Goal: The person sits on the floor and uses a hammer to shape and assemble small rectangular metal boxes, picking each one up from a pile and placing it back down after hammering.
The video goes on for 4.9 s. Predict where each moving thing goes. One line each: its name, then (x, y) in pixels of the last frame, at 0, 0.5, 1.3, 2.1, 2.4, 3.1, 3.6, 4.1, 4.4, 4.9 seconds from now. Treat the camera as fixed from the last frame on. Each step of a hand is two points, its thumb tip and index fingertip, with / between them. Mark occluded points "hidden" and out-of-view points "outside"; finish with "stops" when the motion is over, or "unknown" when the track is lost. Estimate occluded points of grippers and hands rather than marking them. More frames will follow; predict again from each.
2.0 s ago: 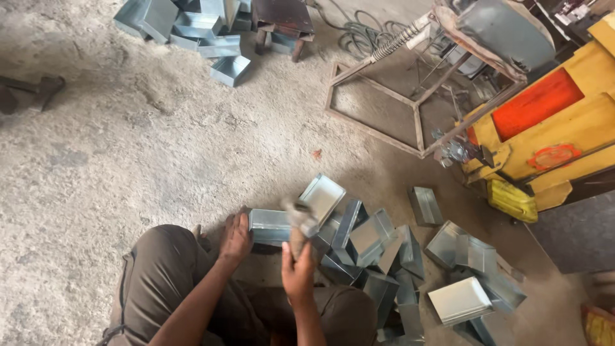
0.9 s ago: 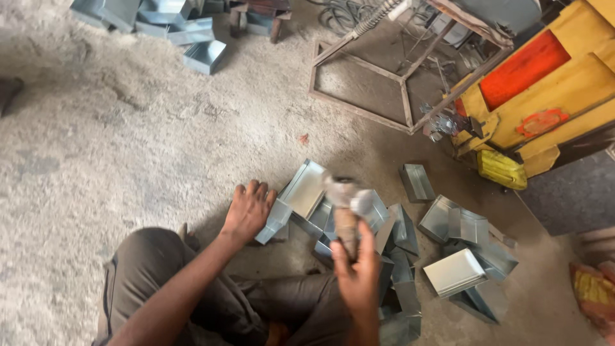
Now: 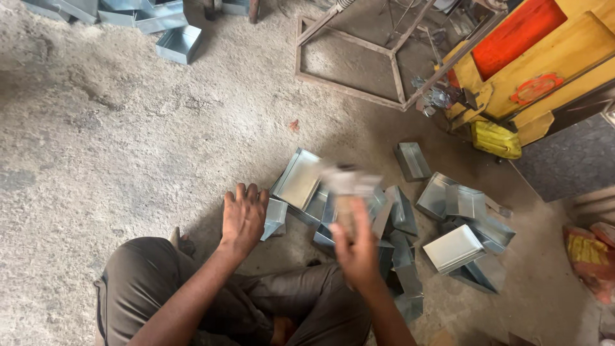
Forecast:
hammer with wooden handle: (346, 204) (311, 217) (314, 225) (292, 216) (306, 201) (350, 202) (331, 204) (271, 204) (284, 202) (281, 224)
rectangular sheet metal box: (268, 217) (270, 217) (266, 214) (272, 213) (278, 213) (241, 222) (248, 217) (274, 217) (279, 216) (268, 213)
left hand: (254, 211)/(258, 196) (257, 213)/(260, 197) (241, 219)/(236, 207) (250, 226)/(244, 217) (252, 227)/(246, 218) (247, 217)/(247, 209) (244, 218)/(244, 207) (254, 229)/(248, 215) stops
right hand: (334, 226)/(355, 195) (314, 234)/(321, 202) (310, 242)/(319, 211) (293, 236)/(303, 206) (300, 228)/(315, 190) (327, 227)/(356, 199) (328, 230)/(341, 196) (273, 232)/(274, 195) (289, 234)/(294, 199) (282, 247)/(287, 218)

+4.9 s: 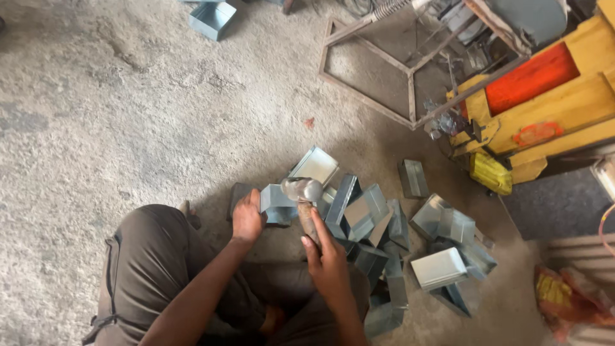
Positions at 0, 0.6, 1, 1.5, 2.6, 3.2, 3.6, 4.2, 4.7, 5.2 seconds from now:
hammer with wooden handle: (307, 215) (332, 225) (341, 234) (331, 241) (434, 210) (346, 208) (339, 215) (324, 221) (388, 200) (310, 202)
rectangular sheet metal box: (280, 204) (279, 207) (277, 206) (267, 205) (285, 205) (288, 205) (276, 200) (279, 206) (290, 207) (288, 205)
left hand: (262, 215)/(258, 200) (256, 207)/(255, 194) (255, 205)/(256, 190) (264, 201)/(270, 188) (277, 194)/(279, 185) (277, 198)/(280, 185) (255, 197)/(251, 177) (253, 210)/(251, 196) (262, 215)/(258, 204) (262, 212)/(259, 199)
right hand: (304, 237)/(314, 210) (327, 245)/(340, 220) (335, 253)/(350, 230) (325, 256)/(341, 234) (404, 235)/(444, 214) (342, 232)/(355, 207) (337, 240)/(348, 212) (322, 241)/(332, 215) (353, 227)/(400, 208) (307, 228)/(319, 197)

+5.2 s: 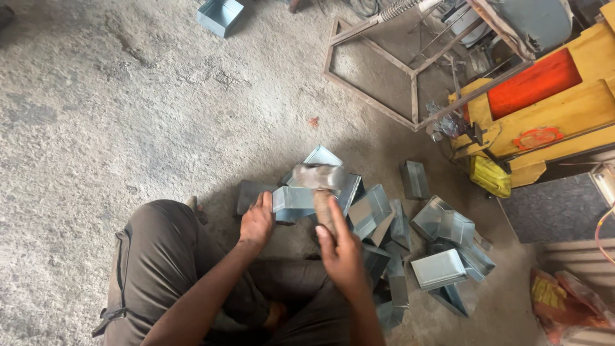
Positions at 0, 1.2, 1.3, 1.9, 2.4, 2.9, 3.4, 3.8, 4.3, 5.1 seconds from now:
hammer with wooden handle: (323, 202) (342, 218) (338, 218) (346, 214) (333, 212) (358, 216) (347, 216) (334, 215) (343, 219) (465, 248)
rectangular sheet metal box: (295, 203) (281, 200) (280, 199) (274, 195) (276, 198) (278, 199) (278, 200) (279, 200) (282, 199) (271, 195)
left hand: (269, 209)/(267, 197) (257, 202)/(257, 183) (254, 201)/(256, 178) (250, 197)/(248, 175) (252, 200)/(252, 179) (253, 201)/(254, 184) (255, 198)/(255, 182) (255, 199)/(257, 181) (259, 202)/(258, 184) (246, 190)/(249, 173)
right hand: (319, 228)/(332, 198) (340, 240)/(353, 214) (337, 241)/(347, 214) (344, 236)/(354, 211) (330, 234)/(341, 208) (352, 243)/(366, 216) (343, 240)/(353, 213) (335, 238)/(342, 213) (340, 242)/(348, 217) (424, 268)/(480, 261)

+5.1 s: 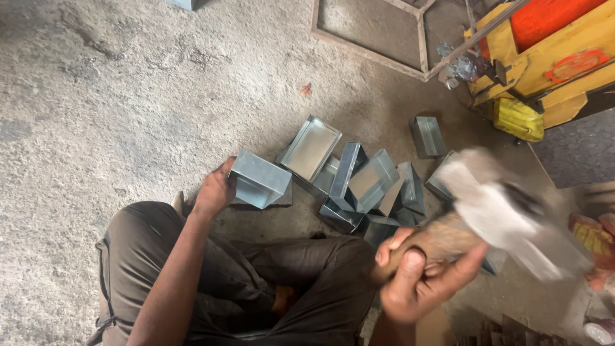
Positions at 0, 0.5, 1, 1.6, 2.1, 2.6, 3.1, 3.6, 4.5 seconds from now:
hammer with wooden handle: (461, 231) (341, 179) (316, 199) (311, 204) (347, 194) (322, 210) (305, 203) (350, 185) (302, 203)
rectangular sheet metal box: (259, 180) (259, 178) (262, 179) (260, 179) (253, 188) (252, 192) (250, 191) (289, 192) (281, 189)
left hand: (232, 177)/(233, 159) (233, 174)/(236, 157) (235, 175)/(241, 160) (233, 175)/(239, 158) (253, 186)/(259, 171) (253, 187)/(259, 173) (251, 185)/(255, 179) (262, 199)/(260, 186) (260, 198)/(256, 185)
right hand: (413, 256)/(481, 244) (337, 211)/(351, 179) (312, 223)/(324, 193) (308, 229)/(319, 199) (340, 222)/(357, 193) (316, 227)/(325, 203) (308, 221)/(319, 195) (342, 227)/(362, 190) (301, 236)/(311, 208)

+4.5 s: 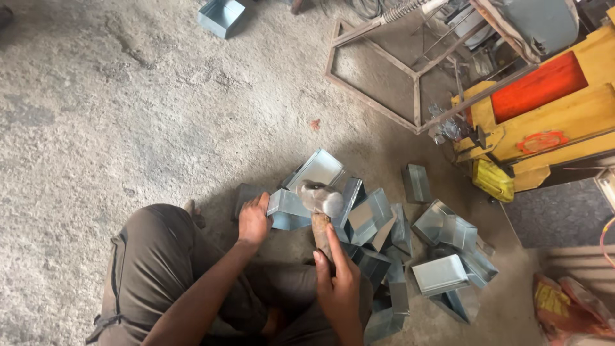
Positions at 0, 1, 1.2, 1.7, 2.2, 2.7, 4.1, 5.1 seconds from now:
hammer with wooden handle: (321, 221) (332, 236) (328, 243) (316, 250) (314, 248) (305, 236) (277, 219) (322, 238)
rectangular sheet metal box: (289, 210) (278, 208) (258, 204) (254, 204) (257, 203) (264, 226) (270, 232) (267, 185)
left hand: (267, 215)/(267, 203) (252, 208)/(248, 193) (251, 216)/(254, 215) (254, 221)/(248, 225) (260, 218)/(259, 224) (268, 239)/(275, 244) (275, 248)/(281, 256) (248, 201)/(237, 202)
right hand: (317, 251)/(329, 227) (326, 252)/(338, 232) (324, 251)/(334, 234) (310, 256)/(320, 238) (307, 258)/(316, 238) (301, 258)/(312, 233) (279, 237)/(285, 213) (318, 248)/(327, 232)

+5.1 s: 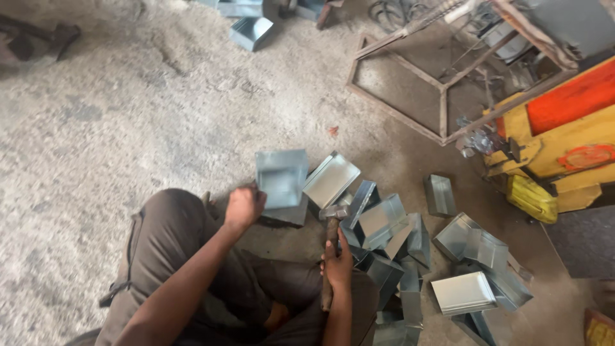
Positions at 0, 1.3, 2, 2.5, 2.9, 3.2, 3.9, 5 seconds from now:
hammer with wooden handle: (332, 234) (325, 237) (325, 234) (314, 235) (308, 223) (312, 227) (323, 237) (329, 219)
rectangular sheet metal box: (282, 179) (281, 201) outside hidden hidden hidden hidden hidden
rectangular sheet metal box: (382, 221) (382, 221) (382, 221) (382, 221) (389, 212) (381, 191) (283, 191) (291, 186)
left hand: (265, 193)/(256, 194) (273, 222)/(266, 210) (301, 145)/(294, 136) (354, 237)/(369, 218) (366, 229)/(363, 231) (379, 232)/(381, 227) (319, 193)/(300, 194) (297, 188)/(294, 160)
right hand: (327, 242)/(338, 228) (321, 245)/(329, 231) (319, 247)/(328, 233) (309, 248)/(315, 240) (302, 251)/(309, 242) (305, 246)/(312, 225) (316, 243)/(326, 228) (323, 238)/(338, 217)

